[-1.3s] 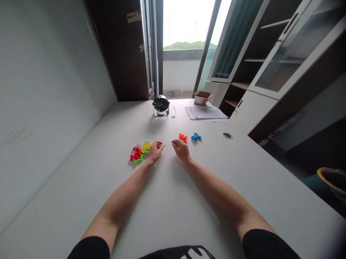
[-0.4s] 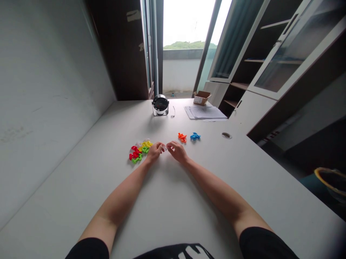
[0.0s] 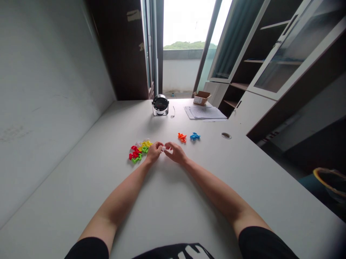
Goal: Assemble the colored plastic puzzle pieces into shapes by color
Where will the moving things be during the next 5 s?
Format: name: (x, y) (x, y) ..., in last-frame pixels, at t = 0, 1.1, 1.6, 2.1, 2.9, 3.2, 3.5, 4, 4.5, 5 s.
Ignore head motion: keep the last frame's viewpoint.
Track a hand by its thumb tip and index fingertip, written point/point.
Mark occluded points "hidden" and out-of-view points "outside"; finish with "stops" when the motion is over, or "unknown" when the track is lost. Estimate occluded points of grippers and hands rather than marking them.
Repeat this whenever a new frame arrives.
white plastic puzzle piece: (164, 148) (165, 147) (166, 146) (165, 145) (165, 145) (165, 145) (166, 145) (165, 144) (166, 144) (209, 139)
right hand: (165, 150)/(165, 148) (166, 148)/(166, 146) (166, 147)/(167, 146) (168, 147)/(166, 144) (168, 146)/(166, 144) (169, 146)/(167, 143) (168, 146)/(166, 142) (168, 146)/(167, 144) (169, 145)/(168, 143) (211, 138)/(212, 138)

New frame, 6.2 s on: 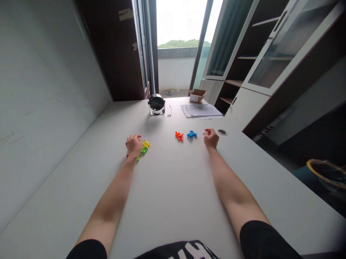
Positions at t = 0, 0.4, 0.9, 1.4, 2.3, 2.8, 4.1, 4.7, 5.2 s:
left hand: (140, 139)/(142, 138) (139, 144)/(139, 141) (135, 144)/(135, 142) (133, 144)/(136, 142) (142, 139)/(142, 137) unknown
right hand: (208, 133)/(206, 130) (201, 131)/(198, 129) (194, 132)/(191, 130) (172, 139)/(169, 139) (167, 147)/(164, 147) (167, 147)/(164, 147) (169, 144)/(167, 144) (170, 144)/(168, 143) (171, 143)/(168, 142)

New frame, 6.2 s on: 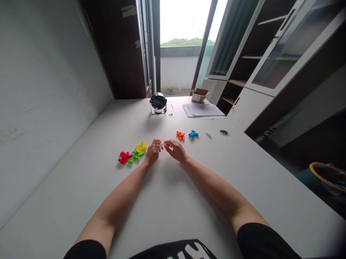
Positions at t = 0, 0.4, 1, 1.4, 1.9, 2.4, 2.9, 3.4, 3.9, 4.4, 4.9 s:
left hand: (159, 142)/(162, 143) (163, 145)/(163, 141) (165, 147)/(165, 140) (164, 145)/(164, 140) (164, 145)/(164, 142) (162, 147)/(163, 139) (163, 145)/(164, 141) (163, 144)/(163, 145) (164, 145)/(163, 141) (164, 148)/(165, 141) (164, 149)/(165, 141)

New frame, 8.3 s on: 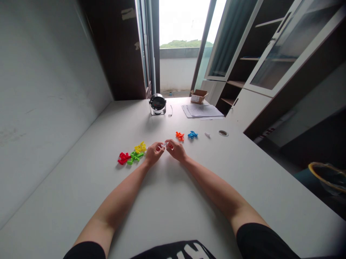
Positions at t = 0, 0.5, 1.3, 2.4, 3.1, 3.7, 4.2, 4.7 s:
white plastic puzzle piece: (165, 145) (165, 145) (165, 145) (165, 145) (165, 146) (164, 145) (164, 144) (169, 139)
right hand: (168, 147)/(165, 143) (168, 147)/(165, 143) (168, 147)/(165, 143) (168, 147)/(166, 143) (168, 147)/(166, 143) (167, 146)/(167, 147) (167, 146)/(165, 144) (172, 141)/(171, 140)

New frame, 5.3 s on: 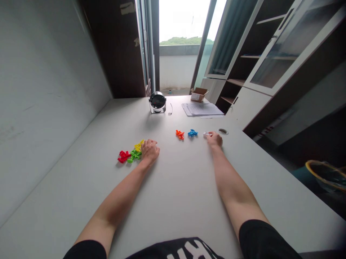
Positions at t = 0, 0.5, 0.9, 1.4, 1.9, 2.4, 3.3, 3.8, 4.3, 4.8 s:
left hand: (158, 148)/(159, 144) (160, 149)/(166, 146) (161, 149)/(163, 146) (163, 150)/(163, 146) (163, 148)/(163, 149) (163, 147)/(163, 149) (164, 148)/(165, 143) stops
right hand: (208, 136)/(209, 134) (213, 134)/(212, 132) (205, 131)/(203, 128) (174, 140)/(171, 140) (167, 149)/(165, 146) (166, 149)/(164, 146) (167, 147)/(168, 147) (167, 147)/(166, 145) (167, 147)/(166, 145) (167, 145)/(169, 148)

